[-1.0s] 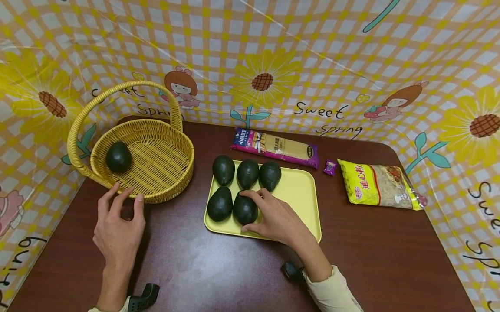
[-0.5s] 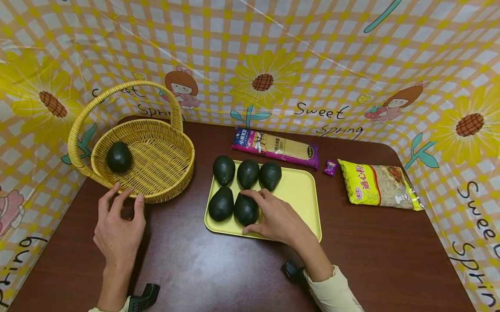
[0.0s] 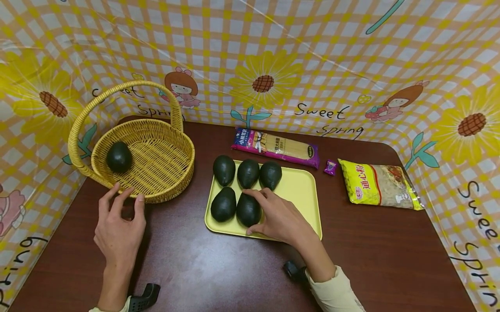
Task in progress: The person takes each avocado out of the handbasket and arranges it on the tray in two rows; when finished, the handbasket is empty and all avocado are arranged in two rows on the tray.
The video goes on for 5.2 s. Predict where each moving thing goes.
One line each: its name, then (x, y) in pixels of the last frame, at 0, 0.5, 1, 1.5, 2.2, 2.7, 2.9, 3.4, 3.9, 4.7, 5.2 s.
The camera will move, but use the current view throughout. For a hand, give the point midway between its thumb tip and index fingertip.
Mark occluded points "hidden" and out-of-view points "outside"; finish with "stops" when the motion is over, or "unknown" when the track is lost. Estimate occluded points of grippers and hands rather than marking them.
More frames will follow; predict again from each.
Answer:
right hand: (258, 212) (259, 211) (256, 208) (249, 194) (226, 181) (205, 175) (199, 175) (182, 170) (169, 165) (144, 159) (139, 160)

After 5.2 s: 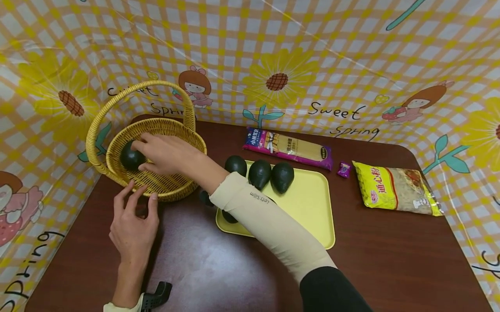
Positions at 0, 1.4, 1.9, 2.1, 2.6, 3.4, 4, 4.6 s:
dark green avocado: (133, 156) (132, 156) (133, 163) (135, 163) (139, 166) (148, 163) (156, 161) (162, 157)
right hand: (153, 159) (144, 159) (144, 166) (146, 168) (150, 168) (160, 167) (168, 166) (173, 161)

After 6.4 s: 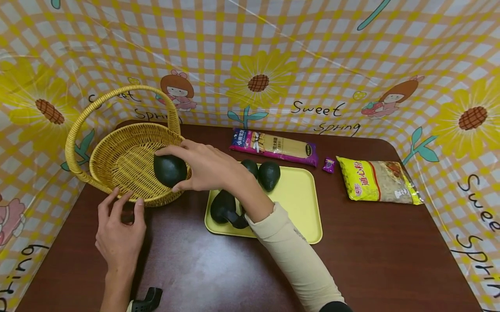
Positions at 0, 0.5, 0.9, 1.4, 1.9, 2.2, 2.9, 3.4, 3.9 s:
dark green avocado: (170, 169) (183, 174) (193, 176) (210, 180) (229, 182) (237, 184) (254, 188) (266, 192) (273, 197)
right hand: (180, 174) (193, 178) (204, 180) (219, 183) (239, 185) (247, 186) (264, 190) (276, 194) (285, 198)

